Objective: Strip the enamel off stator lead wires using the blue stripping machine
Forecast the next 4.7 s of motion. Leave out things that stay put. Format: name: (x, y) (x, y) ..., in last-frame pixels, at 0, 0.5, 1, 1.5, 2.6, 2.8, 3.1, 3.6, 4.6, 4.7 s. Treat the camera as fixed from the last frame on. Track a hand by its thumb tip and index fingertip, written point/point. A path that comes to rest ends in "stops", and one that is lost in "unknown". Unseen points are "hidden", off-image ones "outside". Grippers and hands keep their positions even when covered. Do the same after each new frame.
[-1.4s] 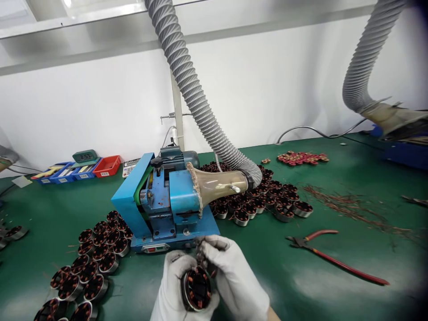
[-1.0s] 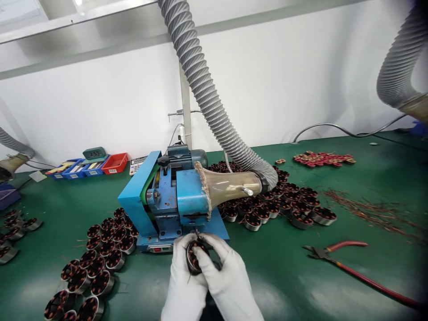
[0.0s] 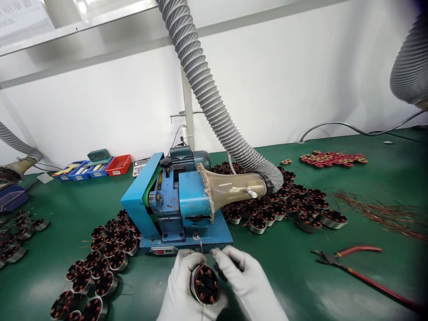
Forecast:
copper-wound stator: (205, 284) (208, 303) (198, 236) (199, 241) (6, 297) outside outside outside outside hidden
copper-wound stator: (106, 284) (106, 284) (106, 284) (106, 284) (106, 284) (106, 284) (129, 296) (184, 288) (194, 320) (196, 318)
left hand: (211, 287)/(203, 262) (215, 307)/(207, 273) (206, 240)/(196, 224) (210, 248)/(198, 230) (25, 292)/outside (81, 284)/(82, 271) (130, 306)/(135, 298) (166, 297)/(172, 272) outside/(202, 297) outside/(203, 297)
right hand: (216, 249)/(223, 271) (216, 235)/(215, 231) (200, 227)/(196, 224) (202, 234)/(196, 232) unknown

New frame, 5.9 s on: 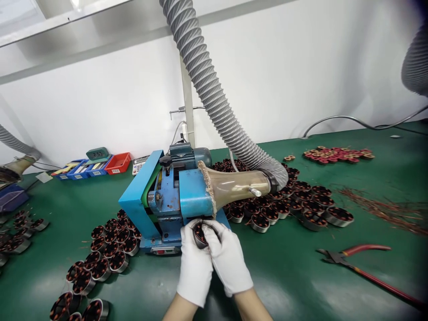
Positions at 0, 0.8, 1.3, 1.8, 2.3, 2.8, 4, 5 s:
copper-wound stator: (202, 235) (204, 302) (203, 263) (205, 233) (209, 280) (210, 302) (201, 234) outside
left hand: (210, 236)/(201, 221) (218, 306)/(203, 269) (204, 266)/(196, 243) (202, 235)/(200, 223) (212, 282)/(202, 250) (218, 296)/(207, 263) (208, 237)/(201, 222) (92, 306)/(96, 276)
right hand: (205, 224)/(197, 224) (201, 267)/(200, 258) (196, 258)/(198, 240) (196, 227)/(195, 222) (202, 275)/(202, 254) (215, 272)/(212, 261) (202, 224)/(198, 223) unknown

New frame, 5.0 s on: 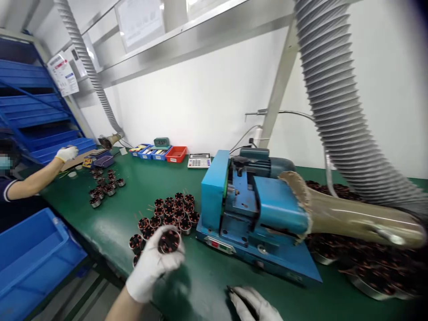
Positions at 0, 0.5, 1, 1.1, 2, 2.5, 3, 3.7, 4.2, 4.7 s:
copper-wound stator: (169, 243) (96, 217) (89, 199) (89, 199) hidden hidden hidden hidden hidden hidden
copper-wound stator: (158, 255) (158, 255) (157, 262) (171, 267) (257, 300) (281, 309) (273, 258) (278, 273) (277, 287) outside
left hand: (178, 247)/(174, 228) (109, 214)/(103, 211) (159, 273)/(163, 267) (175, 276)/(178, 272) outside/(249, 269) (294, 319)/(278, 280) (293, 267)/(276, 241) (287, 260)/(279, 250) (292, 285)/(272, 259) outside/(311, 298)

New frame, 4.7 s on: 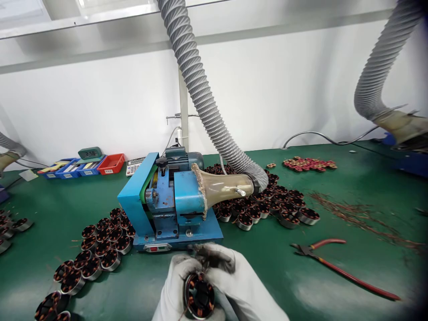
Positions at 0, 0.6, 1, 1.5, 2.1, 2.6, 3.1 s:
copper-wound stator: (199, 295) (191, 248) (193, 230) (192, 269) (200, 296) (192, 232) (193, 228)
left hand: (207, 307)/(202, 271) (200, 252)/(189, 231) (202, 233)/(193, 219) (204, 275)/(193, 250) (207, 301)/(201, 270) (202, 239)/(191, 222) (204, 235)/(192, 219)
right hand: (204, 268)/(199, 252) (192, 239)/(189, 231) (196, 221)/(190, 221) (198, 256)/(194, 259) (211, 231)/(210, 227) (194, 225)/(190, 222) (196, 222)/(191, 221)

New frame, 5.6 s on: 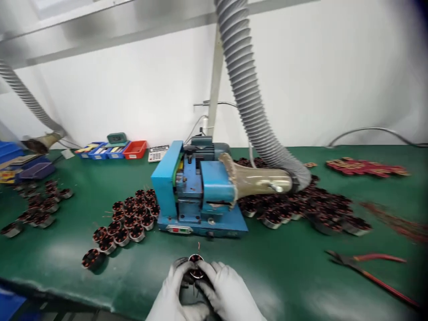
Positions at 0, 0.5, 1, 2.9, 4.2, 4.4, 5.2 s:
copper-wound stator: (195, 267) (221, 274) hidden (222, 274) (220, 218) (221, 231) (225, 273)
left hand: (195, 308)/(194, 264) (228, 289)/(215, 246) unknown
right hand: (201, 277)/(194, 267) (233, 260)/(225, 242) (246, 228)/(241, 223) (259, 239)/(243, 230) (224, 209)/(216, 207) (226, 223)/(217, 218) (253, 215)/(249, 213)

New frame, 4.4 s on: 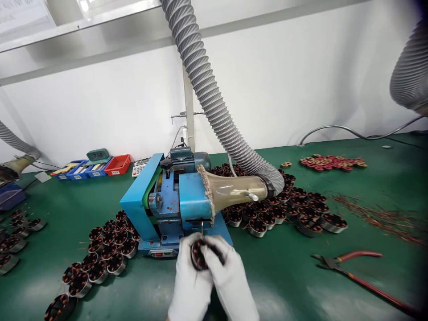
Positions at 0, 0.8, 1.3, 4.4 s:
copper-wound stator: (201, 254) (206, 309) (200, 240) hidden
copper-wound stator: (60, 309) (60, 309) (60, 309) (165, 310)
left hand: (208, 259)/(199, 236) (215, 313)/(206, 277) (207, 245)/(196, 227) outside/(165, 303)
right hand: (205, 245)/(196, 240) (225, 237)/(223, 233) (199, 229)/(196, 226) outside/(166, 303)

